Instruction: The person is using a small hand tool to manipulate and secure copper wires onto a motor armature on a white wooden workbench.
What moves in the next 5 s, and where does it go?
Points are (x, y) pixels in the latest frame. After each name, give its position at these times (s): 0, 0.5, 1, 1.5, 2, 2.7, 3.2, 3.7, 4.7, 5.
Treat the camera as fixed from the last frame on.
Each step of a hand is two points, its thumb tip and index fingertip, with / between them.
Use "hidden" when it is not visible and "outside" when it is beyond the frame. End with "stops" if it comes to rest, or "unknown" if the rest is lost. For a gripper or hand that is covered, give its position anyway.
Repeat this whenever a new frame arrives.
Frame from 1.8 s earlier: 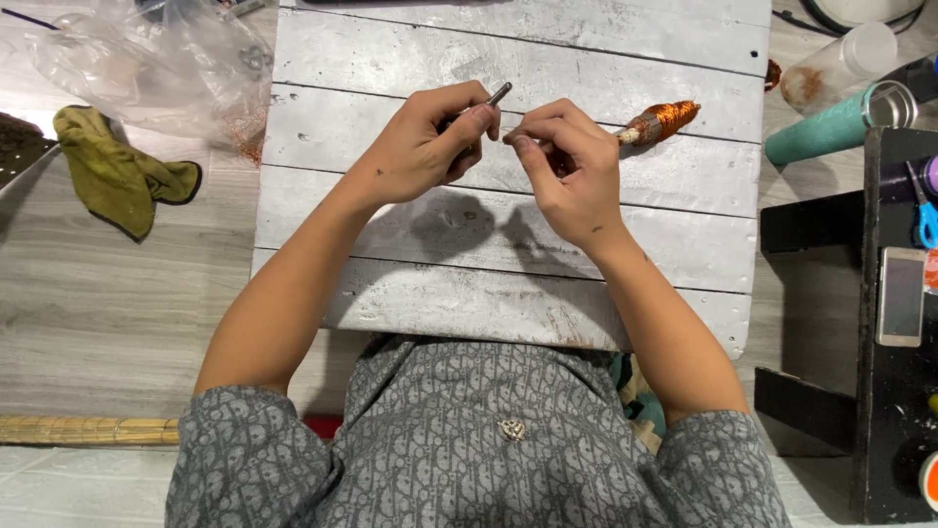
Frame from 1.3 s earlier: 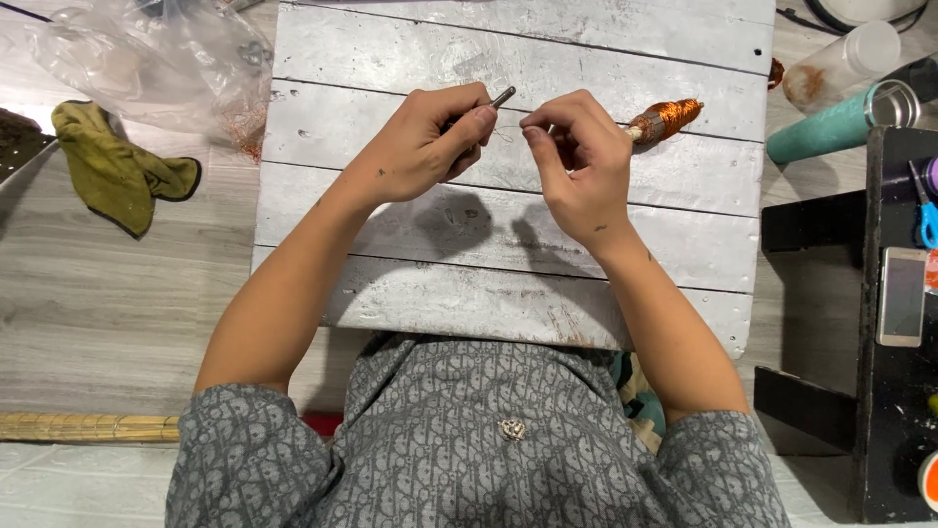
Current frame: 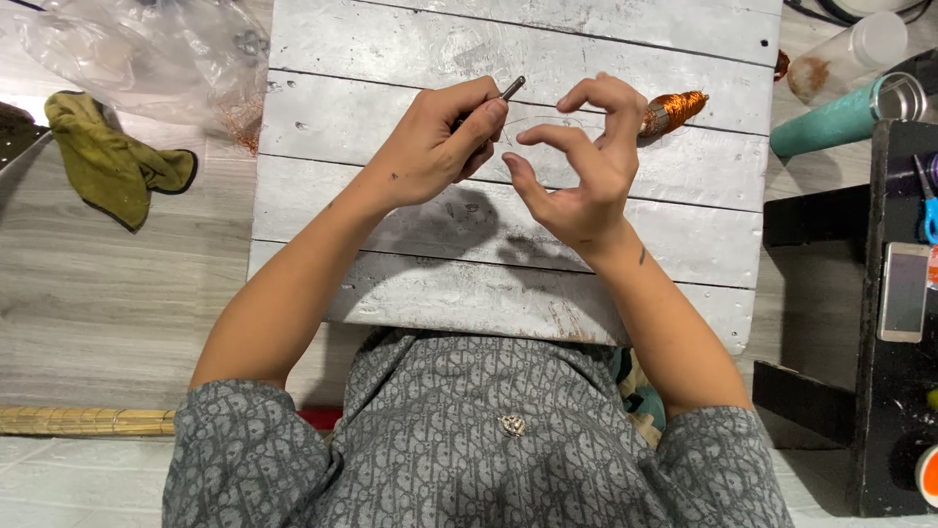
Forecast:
motor armature with steel shaft: (475, 120) (480, 128) (481, 126) (477, 128) (476, 127) (476, 126) (478, 128) (464, 109) (406, 73) (470, 120)
left hand: (503, 105)/(485, 142) (513, 113)/(501, 139) (513, 112)/(505, 109) (509, 116)/(497, 131) (512, 111)/(483, 142) (513, 110)/(483, 141) (515, 109)/(493, 149) (499, 88)/(512, 109) (450, 62)/(425, 98) (506, 116)/(485, 122)
right hand: (511, 148)/(528, 133) (533, 124)/(533, 124) (537, 120)/(531, 116) (528, 139)/(530, 127) (540, 125)/(525, 134) (520, 142)/(537, 122) (545, 122)/(530, 141) (496, 143)/(513, 65) (486, 139)/(557, 52) (515, 129)/(502, 115)

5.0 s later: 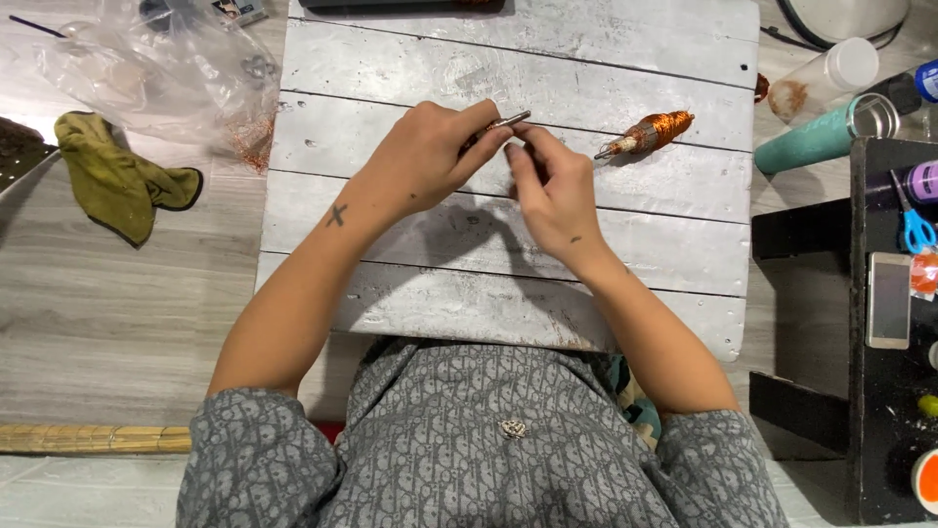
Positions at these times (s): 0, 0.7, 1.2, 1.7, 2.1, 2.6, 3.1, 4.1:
motor armature with steel shaft: (472, 139) (449, 153) (468, 167) (474, 215) (448, 146) (454, 159) (476, 189) (457, 163)
left hand: (505, 135)/(486, 141) (503, 187)/(457, 181) (471, 189)/(460, 175) (474, 237)/(472, 229) (455, 161)/(434, 176) (463, 183)/(443, 174) (471, 212)/(458, 195) (468, 178)/(443, 189)
right hand: (513, 147)/(501, 135) (505, 177)/(497, 190) (503, 203)/(490, 198) (521, 164)/(500, 166) (491, 194)/(500, 201) (497, 197)/(491, 199) (509, 184)/(493, 180) (494, 189)/(509, 207)

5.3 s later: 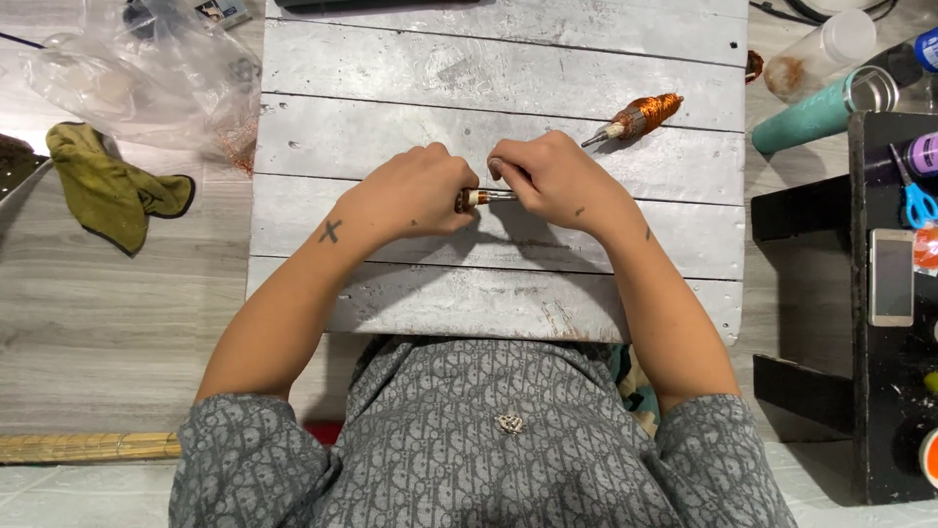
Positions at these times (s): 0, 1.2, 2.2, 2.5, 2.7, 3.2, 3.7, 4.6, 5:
motor armature with steel shaft: (463, 199) (463, 182) (461, 161) (437, 137) (432, 135) (463, 185) (452, 197) (461, 189) (434, 150)
thin copper wire strand: hidden hidden (476, 171) (473, 158) (478, 150) hidden hidden hidden (466, 157)
left hand: (461, 211)/(447, 208) (443, 191)/(440, 187) (448, 173)/(445, 165) (445, 149)/(434, 156) (460, 157)/(440, 160) (472, 206)/(450, 199) (470, 214)/(463, 218) (465, 208)/(441, 204) (447, 165)/(427, 179)
right hand: (500, 159)/(503, 179) (493, 174)/(483, 185) (501, 191)/(483, 188) (498, 189)/(505, 189) (500, 178)/(507, 184) (487, 179)/(499, 192) (496, 153)/(481, 166) (498, 170)/(474, 166) (488, 174)/(477, 178)

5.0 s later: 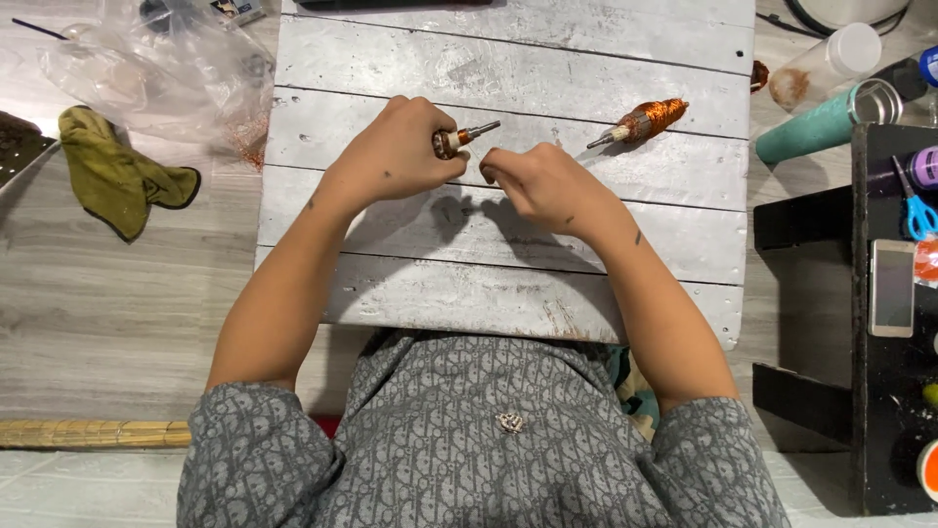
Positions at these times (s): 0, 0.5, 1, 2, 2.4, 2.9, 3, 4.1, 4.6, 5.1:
motor armature with steel shaft: (444, 144) (458, 173) (464, 200) (454, 174) (443, 146) (458, 168) (455, 163) (448, 145) (464, 187) (440, 124)
left hand: (456, 159)/(436, 173) (457, 194)/(440, 183) (470, 217)/(449, 217) (456, 196)/(444, 188) (456, 162)/(436, 177) (456, 178)/(435, 188) (451, 176)/(432, 185) (447, 152)/(433, 168) (471, 203)/(463, 203) (445, 135)/(428, 142)
right hand: (496, 169)/(485, 173) (492, 172)/(472, 177) (506, 149)/(479, 156) (491, 159)/(490, 171) (483, 157)/(483, 174) (489, 163)/(497, 177) (488, 163)/(497, 179) (495, 163)/(486, 169) (502, 138)/(500, 157) (493, 158)/(492, 172)

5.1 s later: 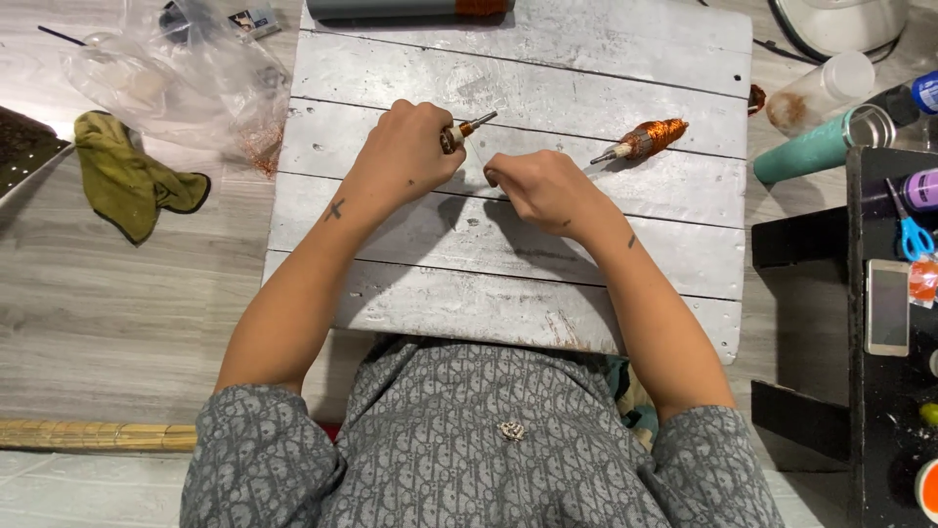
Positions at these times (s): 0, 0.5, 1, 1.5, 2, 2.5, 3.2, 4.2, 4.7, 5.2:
motor armature with steel shaft: (448, 138) (480, 203) (459, 169) (464, 154) (471, 189) (482, 183) (479, 173) (472, 172) (469, 178) (479, 177)
thin copper wire strand: (481, 150) (483, 154) (486, 158) (489, 162) hidden hidden (508, 149) hidden hidden hidden
left hand: (453, 148)/(437, 154) (464, 214)/(465, 204) (473, 185)/(467, 188) (464, 165)/(450, 168) (491, 204)/(495, 194) (500, 194)/(467, 192) (491, 176)/(475, 168) (491, 174)/(470, 188) (502, 161)/(477, 189) (508, 155)/(485, 193)
right hand: (499, 170)/(497, 184) (508, 160)/(513, 178) (499, 167)/(498, 187) (495, 174)/(506, 192) (510, 163)/(514, 173) (500, 169)/(512, 178) (516, 153)/(503, 123) (551, 135)/(520, 113) (536, 144)/(522, 140) (512, 162)/(514, 161)

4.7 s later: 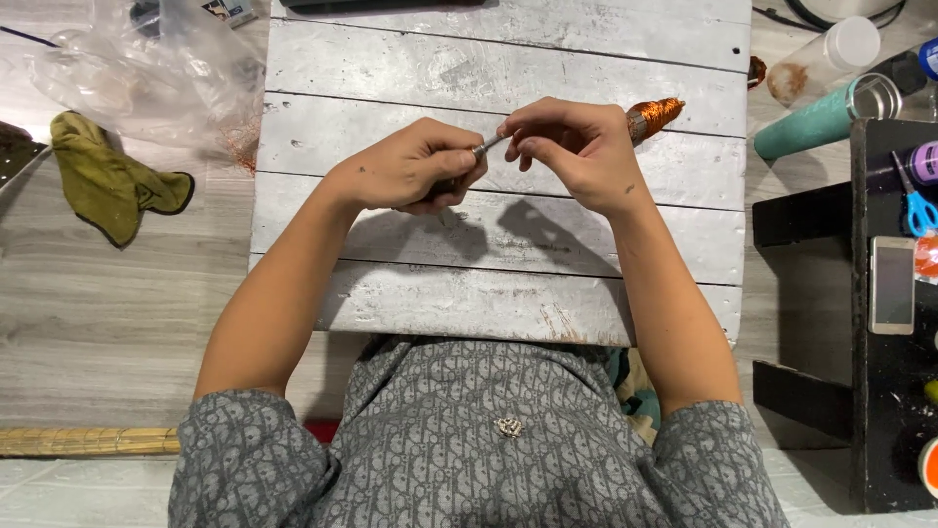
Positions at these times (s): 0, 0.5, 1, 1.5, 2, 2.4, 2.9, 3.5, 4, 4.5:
motor armature with steel shaft: (448, 176) (460, 173) (457, 162) (464, 146) (459, 145) (447, 133) (449, 134) (447, 136) (433, 121) (435, 122)
thin copper wire strand: hidden hidden (493, 151) (504, 120) (503, 133) (509, 130) (502, 126) (495, 121) (490, 110) (498, 118)
left hand: (482, 157)/(458, 186) (489, 149)/(468, 190) (497, 196)/(494, 173) (500, 153)/(487, 145) (502, 124)/(499, 144) (492, 114)/(487, 133) (491, 114)/(497, 119) (487, 104)/(492, 119) (469, 86)/(463, 105) (473, 90)/(466, 112)
right hand: (519, 136)/(504, 133) (494, 156)/(497, 154) (501, 148)/(512, 185) (514, 130)/(523, 170) (508, 137)/(510, 142) (511, 139)/(520, 130) (504, 131)/(508, 107) (502, 130)/(502, 112) (513, 138)/(522, 116) (525, 140)/(519, 142)

